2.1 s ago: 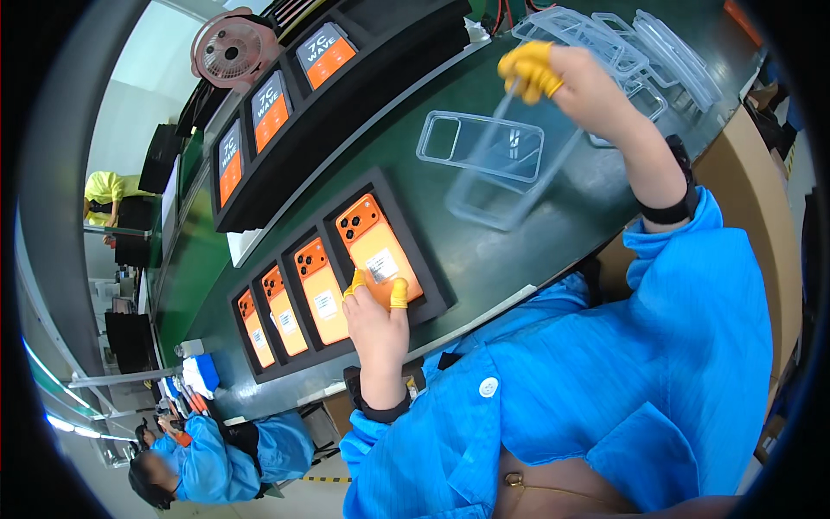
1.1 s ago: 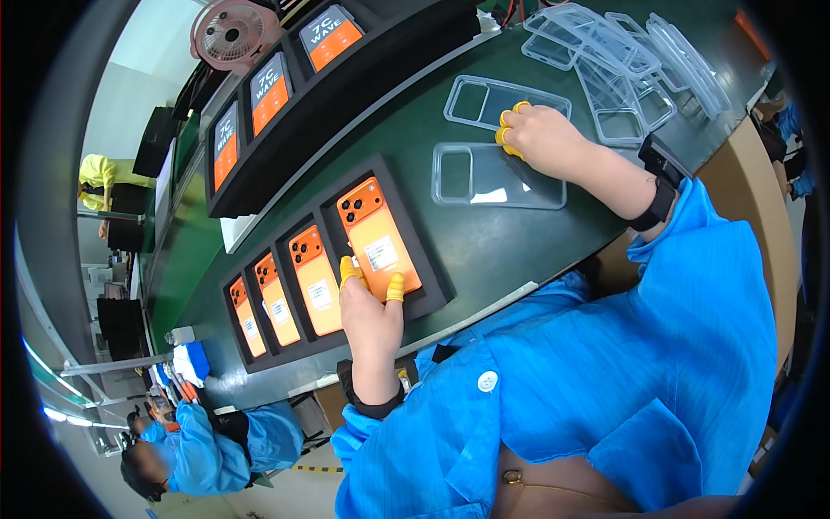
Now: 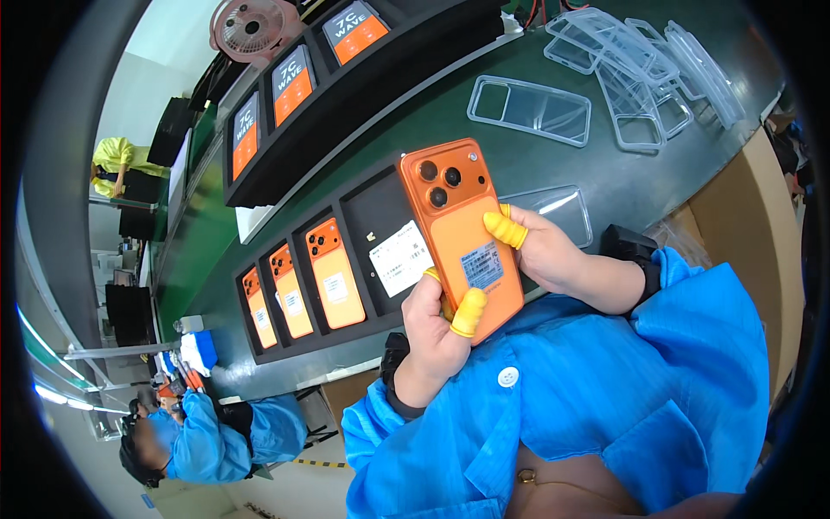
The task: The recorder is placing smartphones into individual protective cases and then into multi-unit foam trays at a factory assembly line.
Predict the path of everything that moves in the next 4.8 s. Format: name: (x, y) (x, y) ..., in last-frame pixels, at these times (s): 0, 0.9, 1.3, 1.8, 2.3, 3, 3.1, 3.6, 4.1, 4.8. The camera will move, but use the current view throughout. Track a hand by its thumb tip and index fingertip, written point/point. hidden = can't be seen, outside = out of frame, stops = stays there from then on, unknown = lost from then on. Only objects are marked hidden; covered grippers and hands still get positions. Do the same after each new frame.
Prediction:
orange smartphone: (463, 240) (483, 241) (524, 189) (534, 252) (518, 214) (487, 230) (485, 234) (519, 223) (565, 200) (531, 201)
clear phone case: (545, 217) (545, 217) (545, 217) (519, 219) (513, 208) (486, 225) (484, 230) (514, 224) (560, 200) (527, 201)
white barcode label: (401, 258) (401, 258) (401, 258) (401, 258) (401, 258) (401, 258) (401, 258) (401, 258) (406, 254) (387, 203)
left hand: (475, 290)/(465, 270) (540, 340)/(491, 274) (483, 273)/(449, 208) (476, 268)/(457, 223) (505, 281)/(439, 209) (462, 261)/(438, 253) (460, 260)/(436, 252) (537, 317)/(523, 278) (440, 285)/(411, 256) (395, 224)/(367, 206)
right hand: (485, 215)/(460, 215) (497, 202)/(469, 220) (541, 157)/(515, 167) (556, 263)/(550, 234) (536, 255)/(528, 160) (505, 262)/(507, 190) (503, 262)/(507, 196) (515, 279)/(507, 217) (535, 243)/(538, 196) (510, 236)/(517, 195)

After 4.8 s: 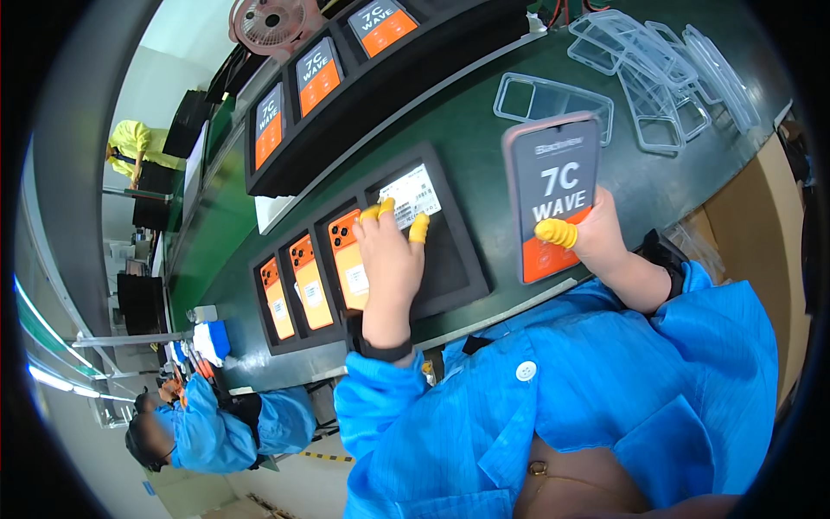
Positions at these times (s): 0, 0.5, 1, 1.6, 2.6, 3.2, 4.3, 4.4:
orange smartphone: (554, 197) (391, 236) (416, 233) (411, 229) stops
orange smartphone: (349, 262) (349, 262) (349, 262) (367, 277) (357, 258) (398, 232) (567, 221) (566, 222)
clear phone case: (551, 197) (391, 236) (416, 233) (411, 229) stops
clear phone case: (554, 104) (554, 104) (537, 134) (536, 137) (539, 216) (527, 220) stops
white barcode label: (411, 196) (421, 172) (421, 172) (421, 172) hidden hidden hidden hidden
left hand: (419, 217)/(390, 199) (377, 259)/(384, 250) (400, 248)/(402, 253) (359, 225)/(355, 211) (367, 297)/(344, 296) (376, 278)/(385, 247) (397, 247)/(384, 238) (410, 248)/(397, 239)
right hand: (536, 230)/(542, 190) (558, 155)/(563, 107) (561, 178)/(554, 163) (561, 178)/(553, 163) (584, 239)/(579, 232) (493, 247)/(476, 197) (564, 171)/(514, 198) (564, 172)/(516, 199)

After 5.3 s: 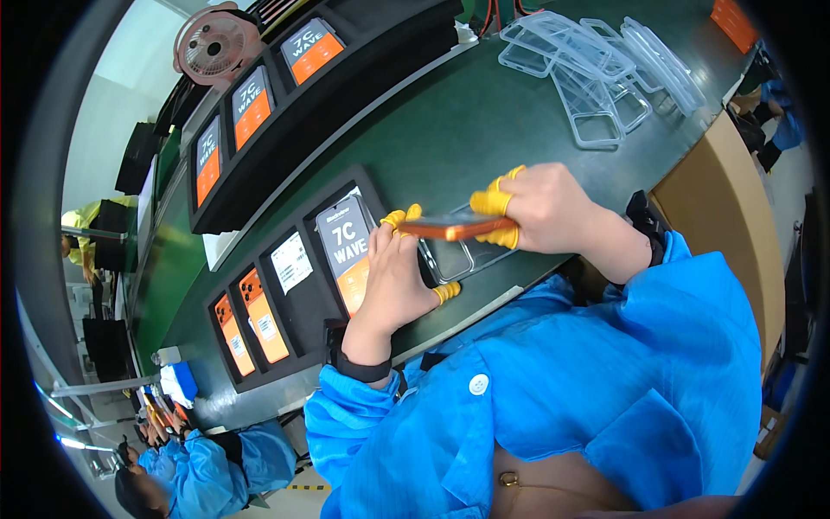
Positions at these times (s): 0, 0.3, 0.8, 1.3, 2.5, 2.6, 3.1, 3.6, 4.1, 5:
orange smartphone: (464, 227) (477, 241) (443, 243) (422, 256) (427, 268) (424, 268) (423, 259) (417, 273) (401, 265) (304, 285)
clear phone case: (469, 249) (472, 248) (428, 249) (413, 256) (421, 273) (418, 272) (418, 258) (411, 271) (395, 264) (303, 285)
left hand: (447, 286)/(419, 215) (457, 281)/(428, 218) (470, 320)/(392, 250) (416, 290)/(391, 286) (447, 332)/(378, 229) (448, 331)/(376, 232) (422, 296)/(386, 269) (403, 294)/(385, 284) (448, 335)/(422, 286) (307, 316)/(312, 317)
right hand: (488, 229)/(487, 209) (500, 256)/(483, 201) (457, 278)/(438, 183) (441, 277)/(427, 195) (455, 306)/(420, 221) (450, 308)/(418, 215) (442, 296)/(432, 203) (438, 282)/(430, 228) (404, 314)/(400, 267) (566, 125)/(556, 108)

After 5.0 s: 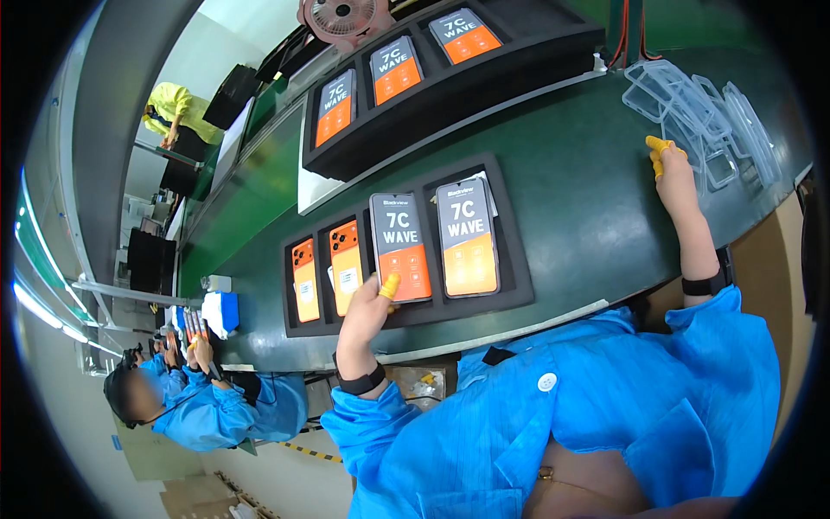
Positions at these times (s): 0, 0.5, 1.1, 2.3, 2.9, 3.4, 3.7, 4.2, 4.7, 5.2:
orange smartphone: (346, 266) (344, 266) (340, 262) (423, 233) (459, 205) (608, 213) (637, 268) (628, 251) (595, 233) (579, 245)
clear phone case: (685, 153) (597, 184) (603, 238) (652, 181) (631, 245) (677, 234) (627, 249) (623, 254) (589, 232) (577, 245)
left hand: (395, 278)/(396, 282) (347, 287)/(327, 287) (324, 275)/(314, 277) (373, 258)/(387, 240) (407, 235)/(422, 216) (564, 242)/(565, 231) (585, 311)/(567, 241) (588, 299)/(573, 241) (594, 285)/(562, 252) (546, 253)/(538, 246)
right hand: (664, 169)/(659, 152) (645, 212)/(617, 189) (638, 281)/(606, 281) (703, 188)/(693, 178) (594, 295)/(590, 282) (613, 197)/(593, 175) (644, 282)/(636, 260) (618, 290)/(608, 212) (573, 268)/(601, 180) (572, 267)/(568, 231)

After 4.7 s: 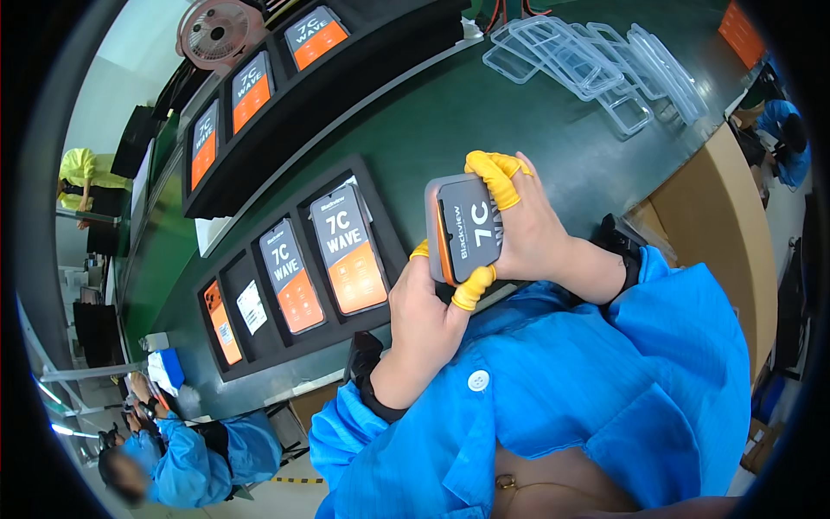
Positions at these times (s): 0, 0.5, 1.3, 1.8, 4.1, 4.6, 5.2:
orange smartphone: (469, 227) (464, 240) (444, 230) (464, 194) (241, 304) (243, 306) (250, 306)
clear phone case: (464, 226) (460, 240) (438, 231) (455, 198) (241, 304) (243, 307) (250, 306)
clear phone case: hidden hidden hidden hidden (606, 101) (466, 202) (481, 229)
left hand: (489, 279)/(447, 249) (428, 255)/(420, 247) (478, 278)/(461, 261) (472, 279)/(455, 263) (235, 326)/(242, 316) (245, 329)/(233, 335) (214, 336)/(220, 334)
right hand: (465, 262)/(474, 162) (464, 260)/(460, 218) (441, 239)/(435, 219) (441, 219)/(450, 187) (569, 91)/(565, 72) (518, 226)/(505, 212) (506, 198)/(487, 182)

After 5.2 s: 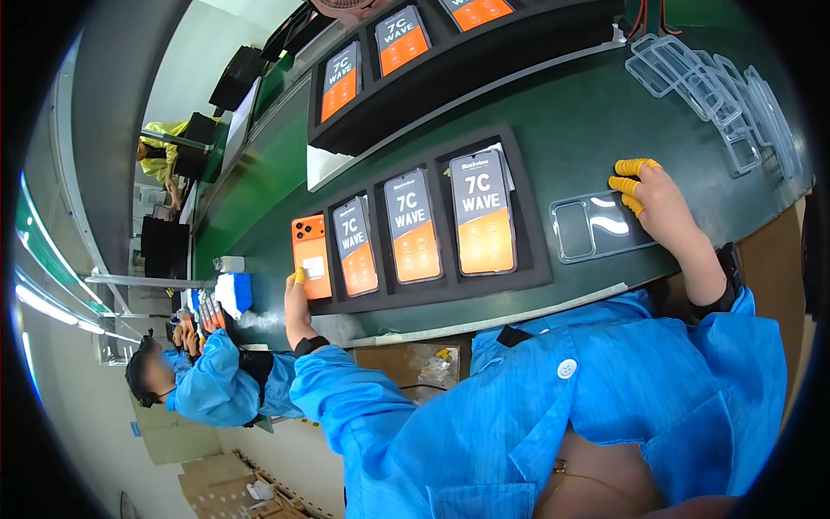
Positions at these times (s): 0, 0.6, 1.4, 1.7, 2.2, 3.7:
orange smartphone: (311, 257) (486, 197) (585, 225) (603, 202) (614, 162) (590, 234)
clear phone case: (604, 224) (627, 213) (627, 213) (627, 213) (604, 227) (594, 235)
left hand: (299, 269)/(305, 269) (461, 246)/(467, 216) (567, 310)/(532, 242) (566, 264)/(541, 194) (567, 264)/(551, 183) (578, 278)/(530, 198)
right hand: (631, 201)/(617, 182) (546, 244)/(531, 199) (610, 196)/(571, 208) (632, 180)/(593, 185) (635, 200)/(631, 173) (614, 254)/(606, 175)

